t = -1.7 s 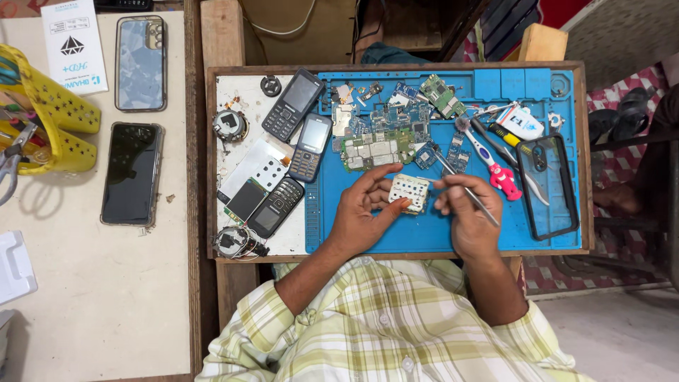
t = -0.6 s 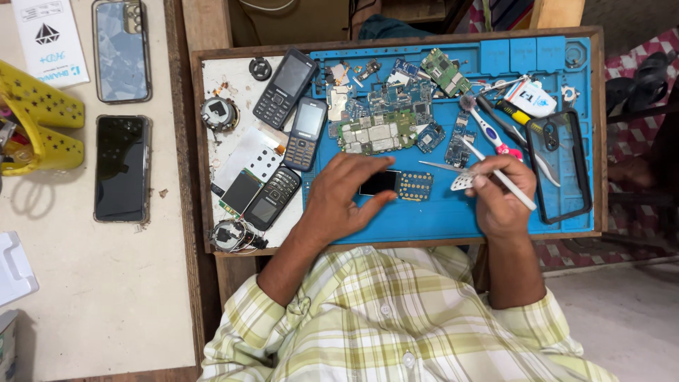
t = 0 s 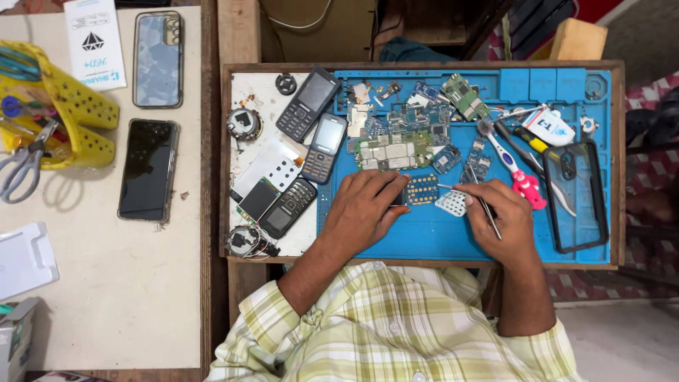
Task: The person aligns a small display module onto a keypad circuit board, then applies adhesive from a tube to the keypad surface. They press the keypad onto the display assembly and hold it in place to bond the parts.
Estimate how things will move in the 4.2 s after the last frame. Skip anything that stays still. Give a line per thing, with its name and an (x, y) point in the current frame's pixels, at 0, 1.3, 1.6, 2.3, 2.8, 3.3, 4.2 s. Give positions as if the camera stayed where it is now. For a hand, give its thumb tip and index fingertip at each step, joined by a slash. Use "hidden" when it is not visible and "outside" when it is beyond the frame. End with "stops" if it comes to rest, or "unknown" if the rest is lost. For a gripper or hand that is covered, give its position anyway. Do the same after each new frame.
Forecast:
metal tweezers: (484, 204) (498, 189) (508, 172) (493, 196) (490, 193) (493, 186) (491, 186)
left hand: (407, 212)/(406, 178) (414, 204)/(415, 174) (421, 198)/(422, 157) (405, 210)/(408, 178) (403, 213)/(407, 178) (404, 213)/(411, 177) (406, 215)/(401, 180)
right hand: (470, 198)/(461, 185) (480, 186)/(492, 169) (479, 155)/(492, 142) (462, 194)/(477, 172) (452, 198)/(472, 163) (454, 206)/(481, 161) (564, 141)/(580, 116)

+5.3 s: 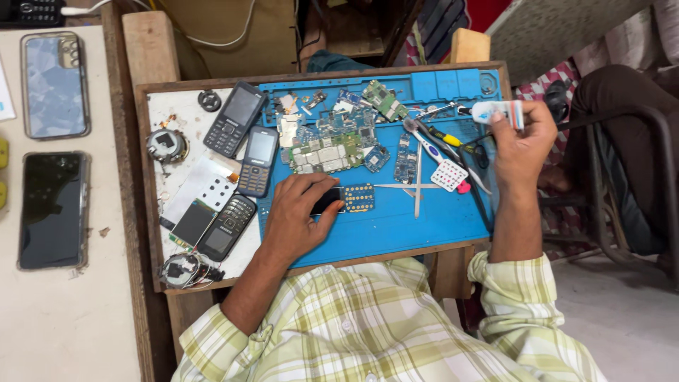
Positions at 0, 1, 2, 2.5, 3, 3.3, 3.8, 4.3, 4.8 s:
white keypad membrane: (449, 175) (444, 175) (391, 210) stops
white glue tube: (496, 112) (461, 179) (459, 201) (458, 213) (412, 217) (418, 223) (507, 193) (462, 200) (453, 215)
left hand: (341, 205)/(336, 183) (339, 204)/(334, 182) (346, 218)/(343, 189) (373, 232)/(371, 201) (390, 239)/(384, 232) (395, 243)/(380, 239) (371, 231)/(380, 245) (411, 225)/(409, 204) (409, 230)/(410, 218)
right hand: (495, 108)/(505, 111) (444, 175)/(454, 160) (411, 222)/(403, 207) (468, 202)/(455, 193) (430, 212)/(415, 198) (411, 221)/(385, 221) (534, 188)/(486, 180) (489, 193)/(437, 193) (473, 211)/(421, 203)

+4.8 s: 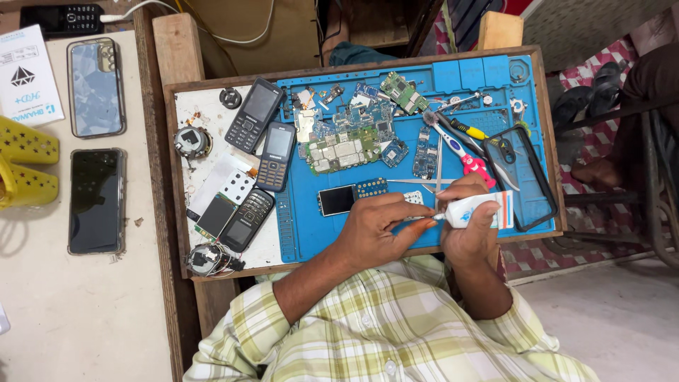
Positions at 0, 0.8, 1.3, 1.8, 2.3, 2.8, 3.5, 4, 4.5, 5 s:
white glue tube: (477, 211) (502, 176) (495, 181) (482, 182) (481, 177) (478, 181) (452, 220) (447, 201) stops
left hand: (429, 227)/(430, 214) (414, 235)/(408, 236) (398, 215)/(394, 221) (301, 79)/(277, 50) (410, 219)/(408, 203) (403, 207)/(408, 190) (403, 236)/(408, 213) (393, 242)/(410, 213) (402, 244)/(412, 212) (404, 243)/(412, 211)
right hand: (498, 208)/(444, 198) (509, 167)/(477, 180) (520, 165)/(479, 179) (503, 164)/(465, 178) (504, 166)/(465, 173) (494, 173)/(463, 171) (442, 214)/(441, 199) (440, 194)/(437, 183) (436, 196)/(434, 185) (434, 195)/(433, 187)

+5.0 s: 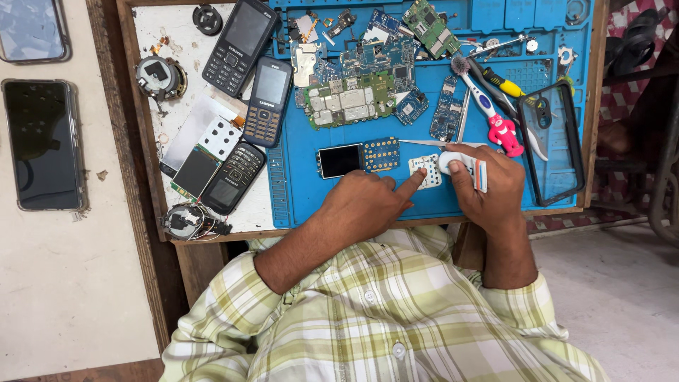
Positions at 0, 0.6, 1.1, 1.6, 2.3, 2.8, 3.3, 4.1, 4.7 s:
white glue tube: (463, 168) (510, 154) (607, 130) (487, 178) (464, 183) (487, 168) (506, 158) (467, 192) (453, 190)
left hand: (409, 208)/(422, 173) (403, 210)/(408, 174) stops
right hand: (451, 157)/(451, 148) (502, 140)/(494, 135) (632, 134)/(594, 124) (471, 169)/(467, 166) (449, 177)/(451, 165) (475, 160)/(472, 154) (490, 149)/(483, 140) (453, 183)/(457, 172) (439, 184)/(441, 173)

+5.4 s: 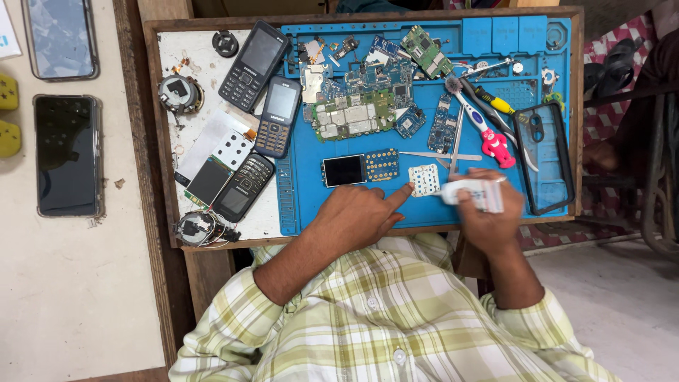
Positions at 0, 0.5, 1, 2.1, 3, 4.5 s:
white glue tube: (472, 193) (560, 179) (478, 167) (457, 180) (454, 178) (449, 186)
right hand: (463, 183)/(465, 175) (567, 189)/(534, 176) (465, 161)/(463, 152) (444, 173)/(445, 166) (441, 172)/(442, 166) (436, 178)/(437, 174)

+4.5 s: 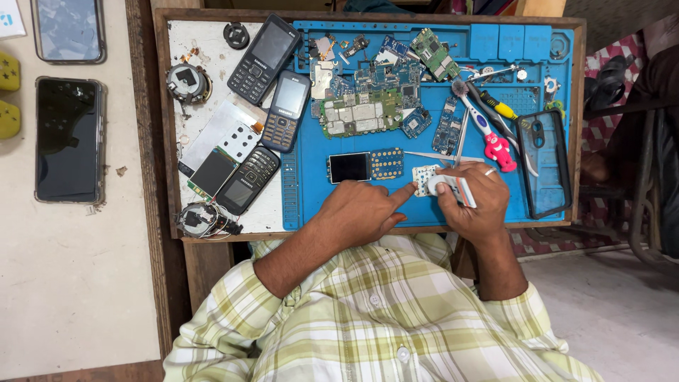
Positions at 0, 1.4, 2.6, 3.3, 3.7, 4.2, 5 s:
white glue tube: (451, 188) (465, 199) (470, 184) (469, 182) (468, 187) (463, 189) (470, 178)
left hand: (402, 222)/(411, 185) (403, 222)/(411, 186) (403, 221)/(408, 187) (401, 221)/(407, 187) (402, 222)/(408, 187) (403, 221)/(409, 186) (402, 206)/(406, 170)
right hand: (438, 180)/(440, 176) (451, 188)/(453, 184) (460, 174)/(459, 171) (459, 171)/(458, 167) (457, 177)/(458, 174) (450, 180)/(451, 177) (461, 172)/(462, 166)

